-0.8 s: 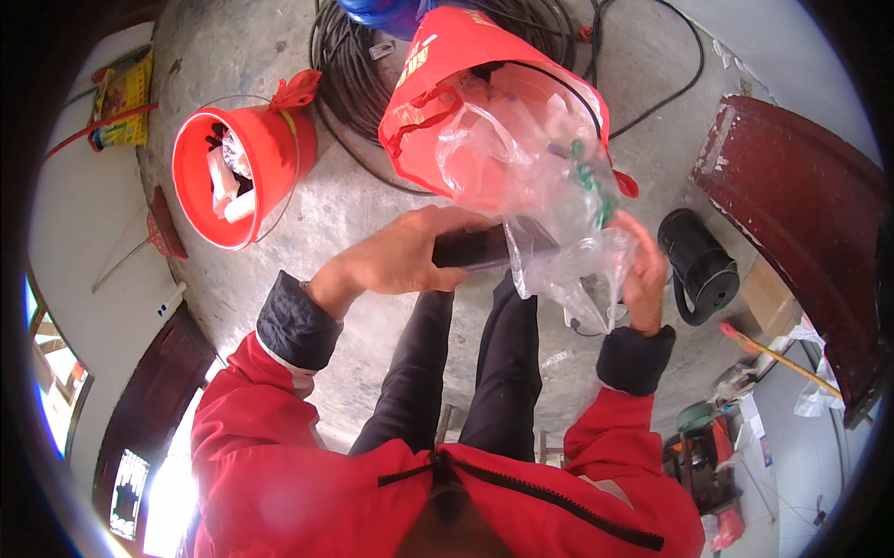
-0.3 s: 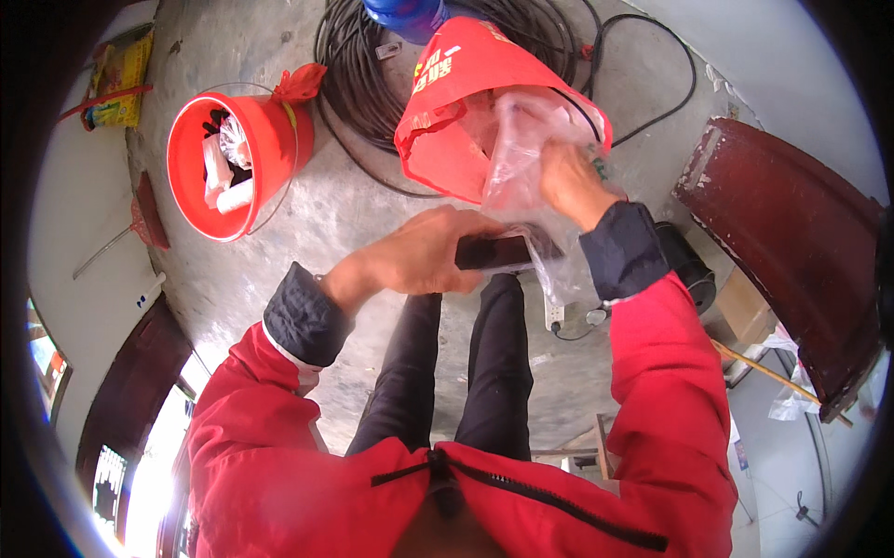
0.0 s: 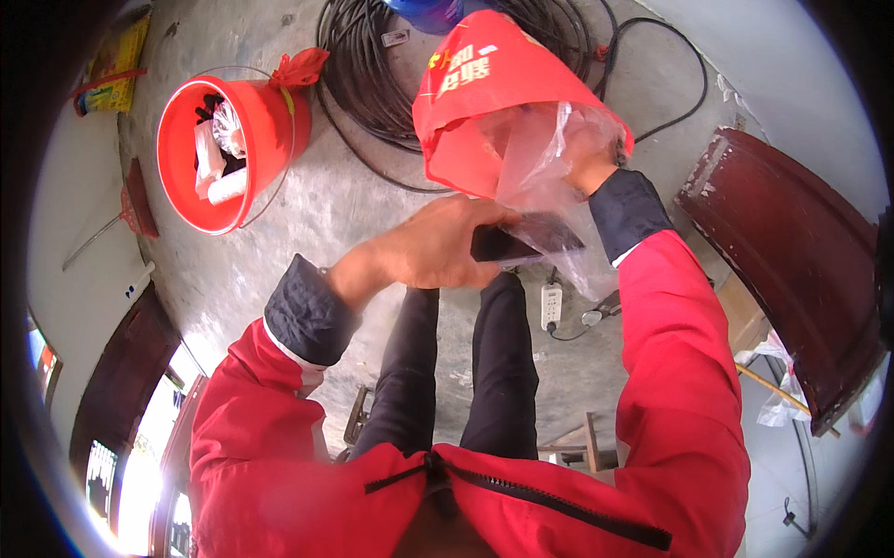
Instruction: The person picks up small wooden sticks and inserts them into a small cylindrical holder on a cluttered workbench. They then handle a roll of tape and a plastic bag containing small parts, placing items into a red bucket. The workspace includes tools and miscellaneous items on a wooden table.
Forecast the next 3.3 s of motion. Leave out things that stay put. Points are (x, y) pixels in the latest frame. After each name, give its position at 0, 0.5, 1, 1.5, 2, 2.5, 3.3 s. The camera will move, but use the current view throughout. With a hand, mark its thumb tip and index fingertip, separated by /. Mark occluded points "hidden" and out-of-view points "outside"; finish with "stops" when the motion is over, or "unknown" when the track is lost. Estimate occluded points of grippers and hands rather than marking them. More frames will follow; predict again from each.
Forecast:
red tote bag: (500, 91) (508, 88) (499, 83) (495, 79) (503, 86) (519, 107) (451, 97)
clear plastic bag with green print: (549, 181) (543, 178) (549, 173) (564, 151) (534, 137) (523, 127) (474, 81)
dark smartphone: (520, 240) (495, 228) (459, 190) (459, 177) (447, 188) (489, 155) (428, 82)
white brush with blue grip: hidden hidden hidden (698, 175) (579, 181) (562, 156) (572, 360)
left hand: (488, 269)/(515, 218) (468, 262)/(494, 211) (457, 214)/(459, 167) (448, 200)/(452, 160) (429, 210)/(430, 158) (458, 195)/(456, 172) (417, 59)/(420, 72)
right hand: (568, 156)/(567, 146) (553, 166)/(558, 162) (563, 166)/(555, 131) (747, 228)/(727, 201) (581, 202)/(582, 180) (558, 163)/(561, 146) (581, 386)/(577, 364)

